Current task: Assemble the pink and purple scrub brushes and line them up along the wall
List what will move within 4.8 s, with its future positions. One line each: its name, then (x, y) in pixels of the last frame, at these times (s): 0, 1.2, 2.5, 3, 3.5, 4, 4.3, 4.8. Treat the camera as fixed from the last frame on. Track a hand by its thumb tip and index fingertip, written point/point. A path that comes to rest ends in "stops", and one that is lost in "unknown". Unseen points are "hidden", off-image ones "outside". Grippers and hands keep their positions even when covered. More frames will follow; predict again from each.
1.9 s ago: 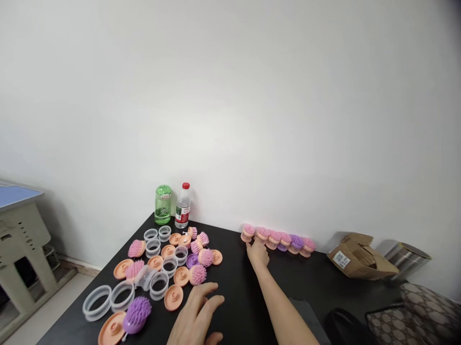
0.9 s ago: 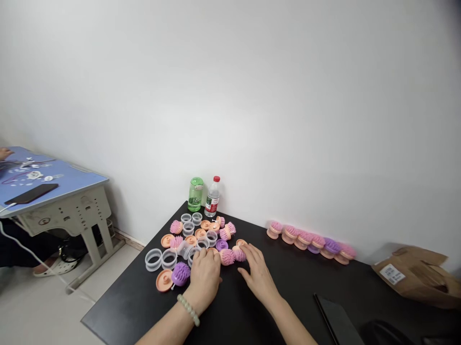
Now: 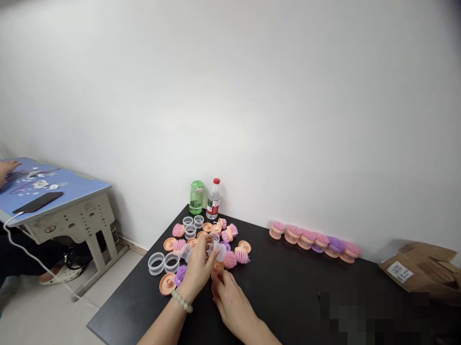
pink brush head: (230, 260) (255, 271) (261, 298) (262, 297) (264, 301) (270, 302) (270, 299) (267, 295)
clear plastic brush body: (218, 250) (232, 262) (243, 293) (246, 289) (248, 294) (253, 295) (253, 290) (253, 290)
peach round lid: (217, 268) (232, 289) stops
left hand: (215, 248)/(215, 238) (229, 254)/(227, 249) (248, 276)/(242, 291) (250, 278)/(246, 287) (253, 289)/(247, 294) (263, 318)/(260, 287) (258, 307)/(251, 268) (249, 288)/(250, 270)
right hand: (220, 298)/(207, 271) (251, 275)/(251, 261) (257, 304)/(254, 289) (255, 303)/(259, 285) (262, 307)/(259, 288) (263, 296)/(261, 295) (265, 291)/(261, 289) (261, 295)/(260, 287)

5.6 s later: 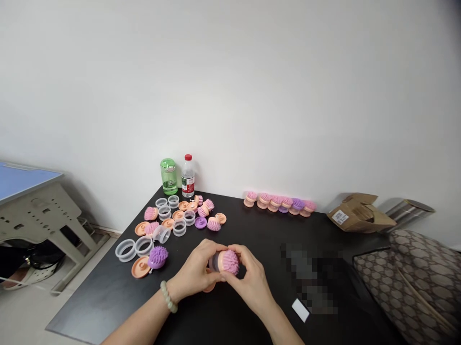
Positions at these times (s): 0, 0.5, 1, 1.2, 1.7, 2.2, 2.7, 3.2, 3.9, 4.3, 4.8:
pink brush head: (228, 263) (193, 234) (204, 248) (208, 251) (207, 253) (208, 255) (209, 255) (209, 255) (214, 260) (223, 246) (239, 202)
clear plastic brush body: (217, 262) (206, 238) (217, 253) (221, 255) (221, 257) (220, 258) (220, 259) (220, 262) (227, 261) (230, 250) (239, 208)
peach round lid: (208, 287) (206, 281) (229, 259) (231, 258) (229, 258) (228, 259) (229, 261) (228, 265) (234, 262) (234, 250) (238, 210)
left hand: (231, 279)/(230, 251) (206, 241)/(198, 226) (219, 262)/(211, 241) (223, 268)/(213, 245) (224, 272)/(212, 246) (224, 267)/(212, 253) (223, 271)/(213, 252) (220, 266)/(213, 256) (228, 276)/(221, 254) (226, 266)/(217, 235) (214, 260)/(217, 234)
right hand: (227, 270)/(228, 251) (207, 297)/(204, 272) (234, 266)/(229, 242) (233, 266)/(232, 240) (230, 266)/(229, 245) (233, 265)/(226, 247) (233, 267)/(226, 250) (233, 270)/(226, 254) (231, 257)/(227, 253) (235, 253)/(227, 239) (239, 210)/(242, 207)

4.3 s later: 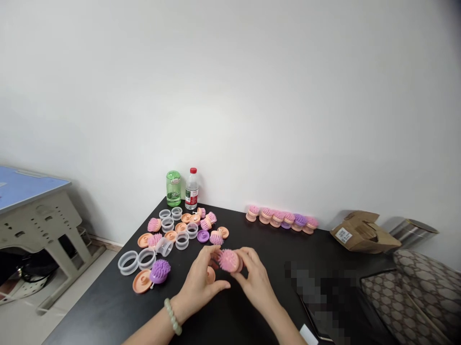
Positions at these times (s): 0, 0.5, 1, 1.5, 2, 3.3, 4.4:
pink brush head: (228, 260) (242, 216) (242, 209) stops
pink brush head: (216, 238) (216, 238) (216, 238) (215, 244) (231, 258) (236, 263) (235, 269)
clear plastic brush body: (235, 265) (242, 221) (241, 214) stops
clear plastic brush body: (181, 241) (181, 241) (181, 241) (181, 241) (181, 241) (218, 265) (222, 268)
peach round lid: (238, 265) (241, 224) (240, 217) stops
left hand: (230, 282)/(222, 249) (217, 275)/(221, 248) (218, 275)/(220, 248) (210, 260)/(209, 253) (209, 281)/(212, 273) (218, 275)/(222, 254) (230, 275)/(230, 260)
right hand: (238, 269)/(230, 253) (241, 224)/(244, 221) (243, 219)/(247, 216) (216, 252)/(211, 240) (238, 256)/(233, 252) (246, 261)/(242, 255) (231, 277)/(233, 260)

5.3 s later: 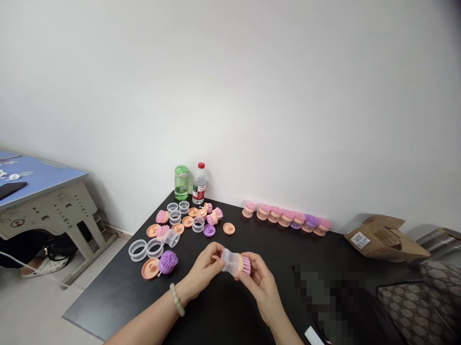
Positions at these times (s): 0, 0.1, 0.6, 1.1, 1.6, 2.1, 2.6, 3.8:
pink brush head: (243, 265) (244, 265) (242, 268) (244, 270) (240, 268) (205, 238) (207, 245) (217, 260)
clear plastic brush body: (230, 261) (231, 263) (229, 265) (231, 263) (227, 266) (217, 245) (219, 247) (230, 264)
peach round lid: hidden (214, 263) (214, 263) (214, 263) (214, 263) (214, 263) (230, 271) (239, 267)
left hand: (227, 260)/(229, 256) (231, 267)/(231, 255) (234, 277)/(231, 258) (236, 278)/(233, 248) (226, 269)/(233, 263) (218, 249)/(209, 231) (222, 258)/(211, 237) (232, 276)/(224, 258)
right hand: (239, 269)/(239, 258) (238, 269)/(240, 257) (236, 271)/(238, 260) (241, 263)/(238, 266) (234, 269)/(236, 263) (225, 274)/(225, 251) (233, 277)/(225, 259) (238, 274)/(237, 253)

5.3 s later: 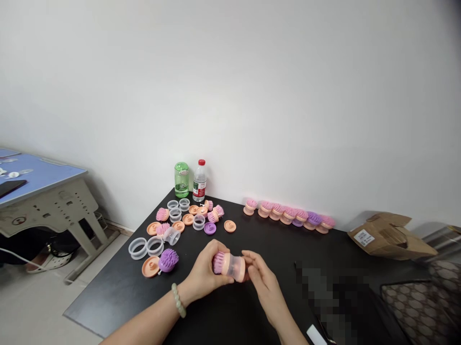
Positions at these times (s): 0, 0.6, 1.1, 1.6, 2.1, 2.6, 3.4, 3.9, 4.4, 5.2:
pink brush head: (222, 264) (222, 260) (235, 254) (239, 211) (242, 204) stops
pink brush head: (212, 217) (212, 217) (212, 217) (212, 217) (212, 217) (211, 218) (243, 251) (251, 263) (259, 259) (244, 271)
clear plastic brush body: (236, 267) (234, 264) (238, 263) (239, 218) (240, 208) stops
clear plastic brush body: (199, 222) (199, 222) (199, 222) (199, 222) (199, 222) (199, 222) (199, 222) (212, 238) (230, 259) (230, 271)
peach round lid: (243, 269) (239, 265) (239, 266) (238, 220) (239, 211) stops
left hand: (239, 281)/(228, 256) (229, 271)/(228, 252) (234, 276)/(229, 246) (223, 273)/(230, 246) (222, 278)/(232, 248) (230, 286)/(237, 262) (205, 250)/(210, 230) (199, 224)/(204, 212) (233, 269)/(230, 245) (251, 291)/(236, 264)
right hand: (245, 264)/(239, 256) (235, 272)/(237, 250) (236, 263)/(236, 253) (238, 215)/(241, 213) (240, 212)/(245, 209) (223, 219)/(212, 212) (240, 252)/(246, 238) (249, 262)/(254, 247) (260, 265)/(265, 246) (244, 278)/(246, 256)

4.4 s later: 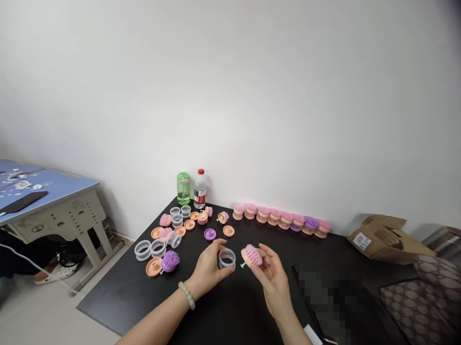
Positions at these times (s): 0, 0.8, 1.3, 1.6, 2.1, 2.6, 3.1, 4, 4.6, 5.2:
pink brush head: (251, 256) (238, 267) (239, 266) (241, 266) (241, 267) (241, 272) (237, 275) (243, 270) (239, 271) (202, 235)
clear plastic brush body: (227, 259) (225, 268) (225, 267) (227, 268) (227, 268) (227, 273) (225, 276) (230, 269) (226, 270) (209, 246)
left hand: (229, 269)/(227, 246) (245, 287)/(232, 263) (239, 283)/(230, 254) (240, 280)/(231, 266) (240, 278)/(233, 267) (236, 266)/(234, 268) (232, 257)/(229, 270) (239, 284)/(233, 259) (238, 286)/(234, 262) (213, 244)/(208, 235)
right hand: (253, 262)/(259, 247) (239, 276)/(242, 256) (241, 274)/(241, 257) (242, 275)/(243, 256) (241, 278)/(243, 258) (241, 283)/(241, 260) (235, 286)/(236, 267) (241, 273)/(243, 264) (237, 275)/(238, 264) (230, 233)/(233, 226)

